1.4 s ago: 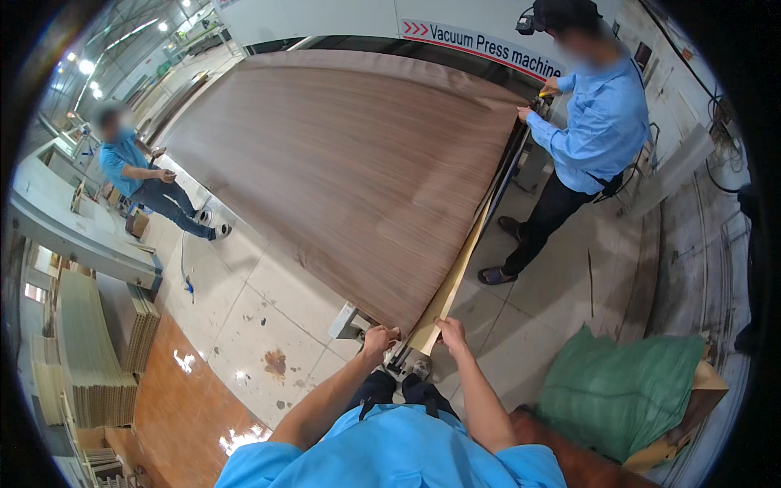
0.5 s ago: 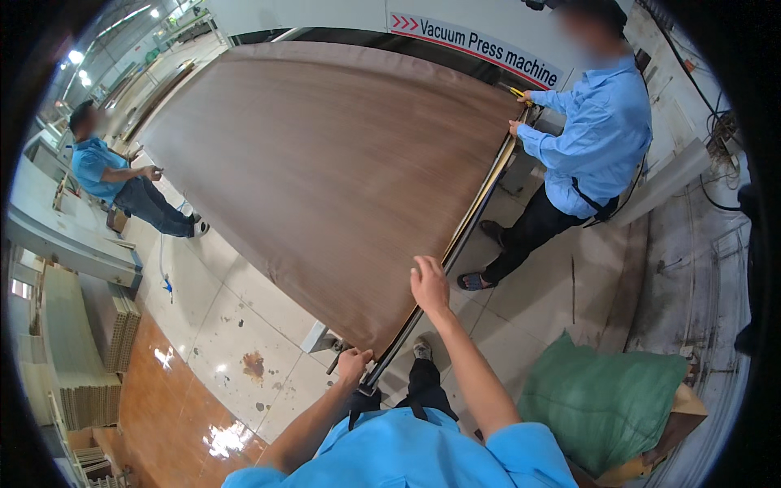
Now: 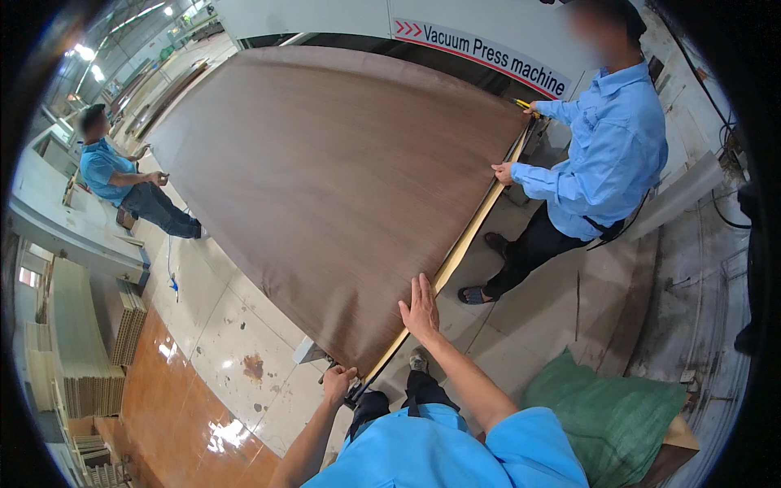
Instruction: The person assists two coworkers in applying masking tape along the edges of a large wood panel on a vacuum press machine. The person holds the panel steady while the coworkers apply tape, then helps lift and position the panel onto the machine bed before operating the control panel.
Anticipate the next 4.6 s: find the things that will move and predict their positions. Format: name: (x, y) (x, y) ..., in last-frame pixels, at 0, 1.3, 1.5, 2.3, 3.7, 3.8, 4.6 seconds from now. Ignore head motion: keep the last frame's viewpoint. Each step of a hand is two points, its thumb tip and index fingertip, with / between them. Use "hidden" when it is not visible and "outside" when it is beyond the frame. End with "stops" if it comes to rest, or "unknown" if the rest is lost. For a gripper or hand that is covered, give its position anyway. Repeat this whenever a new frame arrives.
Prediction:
large brown wood-grain laminate sheet: (348, 173) (319, 192) (320, 189) (337, 189) (276, 186) (274, 188) (334, 120)
left hand: (355, 370)/(349, 379) (355, 357)/(342, 363) (358, 360)/(355, 371) (358, 366)/(358, 374) (365, 369)/(361, 370) (359, 372)/(356, 373) (281, 428)/(285, 433)
right hand: (402, 300)/(416, 277) (436, 273)/(437, 279) (435, 274)/(436, 280) (431, 276)/(432, 279) (437, 336)/(436, 335) (430, 336)/(430, 335) (327, 346)/(338, 320)

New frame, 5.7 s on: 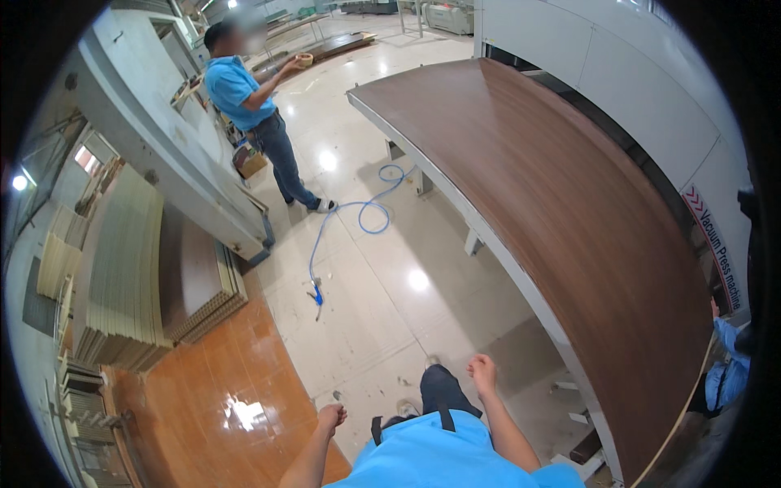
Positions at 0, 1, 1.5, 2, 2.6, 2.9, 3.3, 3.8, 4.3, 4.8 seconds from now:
large brown wood-grain laminate sheet: (574, 201) (574, 201) (574, 201) (574, 201) (491, 128) (493, 127) (488, 127) (487, 128) (503, 136) (505, 141)
left hand: (342, 405)/(344, 408) (351, 255)/(353, 260) (359, 202)/(359, 206) (410, 147)/(410, 151) (411, 144)/(409, 146) (411, 146)/(410, 148) (412, 142)/(411, 145) (410, 148)/(409, 154) stops
right hand: (472, 361)/(471, 358) (441, 247)/(440, 249) (439, 286)/(438, 289) (500, 246)/(499, 251) (511, 246)/(506, 253) (512, 244)/(508, 249) (515, 246)/(511, 250) (510, 252)/(504, 256) (505, 256)/(497, 262) (504, 247)/(494, 257)

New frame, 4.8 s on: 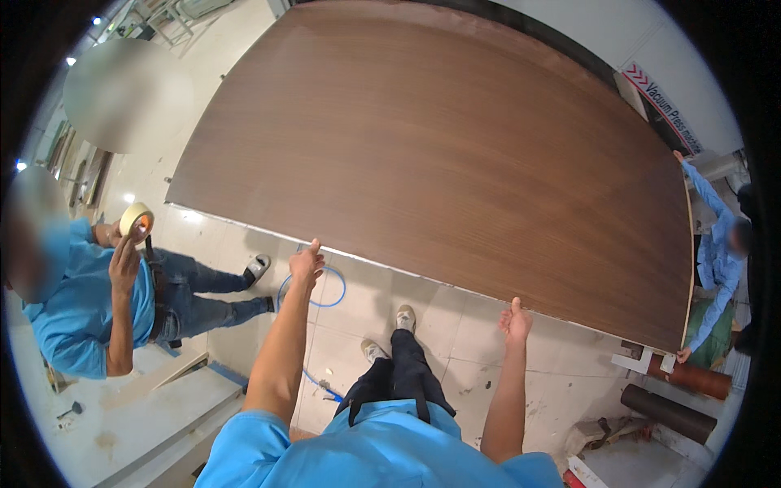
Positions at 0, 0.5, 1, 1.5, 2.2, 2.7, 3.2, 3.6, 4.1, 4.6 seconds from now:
large brown wood-grain laminate sheet: (439, 149) (468, 156) (516, 178) (566, 188) (587, 191) (534, 150) (612, 185) (631, 199) (617, 184) (581, 177)
left hand: (318, 239)/(319, 252) (363, 262)/(342, 231) (391, 300)/(388, 254) (382, 304)/(378, 253) (371, 309)/(371, 256) (397, 305)/(386, 259) (425, 335)/(428, 290) (439, 334)/(438, 289) (446, 330)/(440, 288) (451, 329)/(443, 290)
right hand: (516, 296)/(510, 310) (514, 295)/(507, 305) (508, 291)/(503, 301) (495, 294)/(489, 299) (514, 291)/(526, 273) (536, 328)/(555, 300) (532, 337)/(534, 308) (540, 337)/(539, 312) (551, 334)/(558, 308) (551, 337)/(555, 311)

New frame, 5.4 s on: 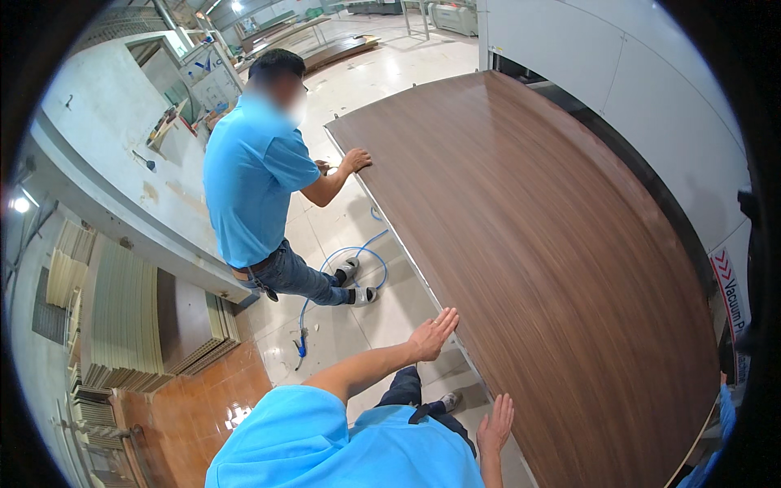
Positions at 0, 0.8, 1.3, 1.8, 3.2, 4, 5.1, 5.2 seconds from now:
large brown wood-grain laminate sheet: (549, 244) (551, 242) (550, 239) (552, 241) (548, 245) (540, 259) (625, 370) (623, 360)
left hand: (435, 344)/(455, 316) (435, 343)/(456, 316) (435, 345)/(456, 317) (434, 347)/(456, 316) (440, 349)/(457, 317) (440, 352)/(466, 324) (477, 333)/(453, 302) (485, 346)/(463, 313)

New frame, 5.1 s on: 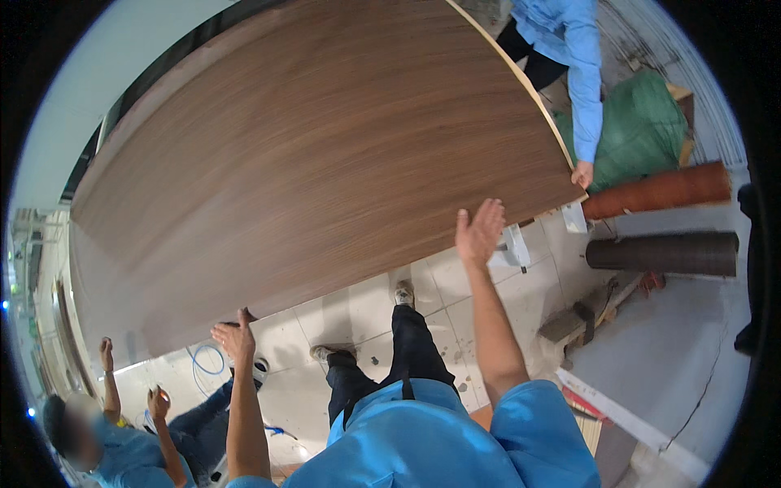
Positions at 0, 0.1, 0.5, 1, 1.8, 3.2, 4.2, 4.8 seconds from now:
large brown wood-grain laminate sheet: (311, 152) (300, 154) (248, 177) (237, 195) (237, 170) (216, 210) (233, 200) (317, 167)
left hand: (240, 312)/(215, 325) (253, 306)/(224, 318) (303, 286)/(268, 301) (320, 279)/(275, 290) unknown
right hand: (464, 211)/(493, 201) (488, 206)/(515, 197) (515, 211)/(543, 204) (505, 204)/(532, 189) (502, 204)/(524, 186) unknown

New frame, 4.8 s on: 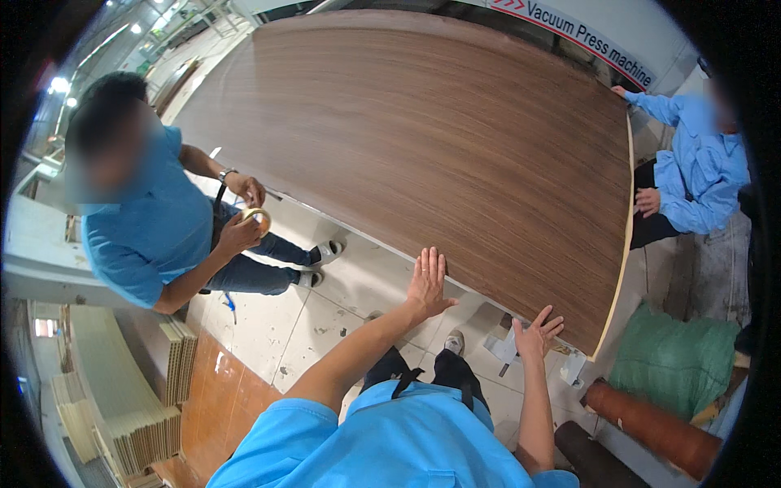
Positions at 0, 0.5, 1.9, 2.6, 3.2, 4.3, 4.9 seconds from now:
large brown wood-grain laminate sheet: (445, 146) (473, 150) (448, 141) (433, 140) (434, 141) (438, 145) (441, 145)
left hand: (456, 301)/(440, 255) (449, 296)/(436, 254) (406, 413)/(397, 411) (409, 414)/(402, 411) stops
right hand: (518, 319)/(553, 307) (529, 334)/(557, 312) (580, 321)/(585, 300) stops

